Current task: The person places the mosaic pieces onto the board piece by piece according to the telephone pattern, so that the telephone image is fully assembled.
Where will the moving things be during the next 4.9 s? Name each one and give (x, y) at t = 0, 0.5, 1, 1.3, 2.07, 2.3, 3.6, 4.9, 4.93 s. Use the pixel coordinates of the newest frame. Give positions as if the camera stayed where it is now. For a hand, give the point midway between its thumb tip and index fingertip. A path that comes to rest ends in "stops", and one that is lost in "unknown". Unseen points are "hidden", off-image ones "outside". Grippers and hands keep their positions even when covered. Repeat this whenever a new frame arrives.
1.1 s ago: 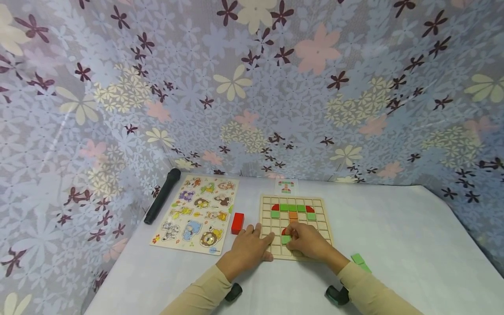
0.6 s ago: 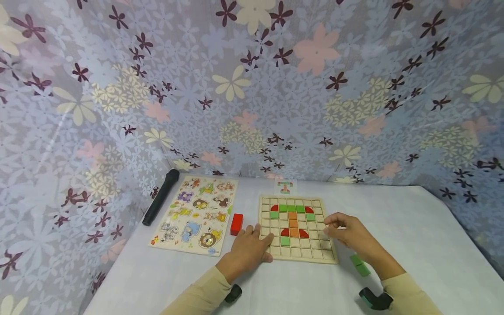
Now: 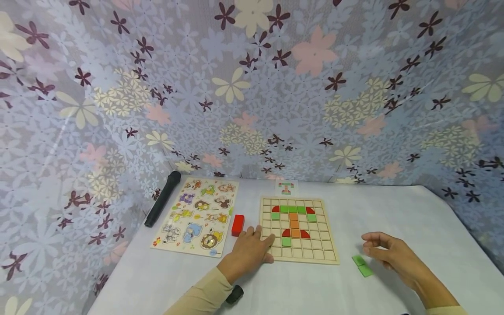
green square mosaic tile: (358, 261) (358, 261) (356, 261) (356, 261) (380, 230) (379, 226) (307, 227) (296, 243) (296, 243)
right hand: (365, 240) (357, 250) (356, 254) (357, 255) (373, 227) (374, 222) (313, 225) (320, 234) (324, 233)

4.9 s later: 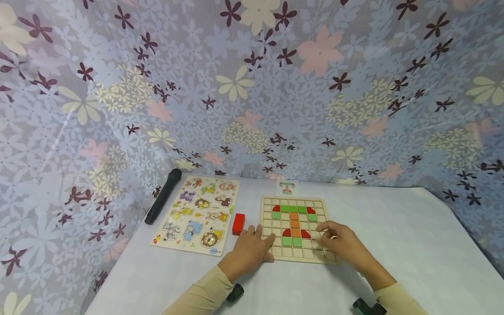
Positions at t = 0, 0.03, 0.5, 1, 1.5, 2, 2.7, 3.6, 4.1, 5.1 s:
green square mosaic tile: (364, 272) (364, 272) (364, 272) (364, 272) (366, 272) (368, 271) (372, 237) (335, 219) (312, 234) (307, 243)
right hand: (321, 234) (325, 234) (362, 248) (362, 264) (365, 269) (364, 267) (369, 231) (339, 217) (318, 233) (314, 236)

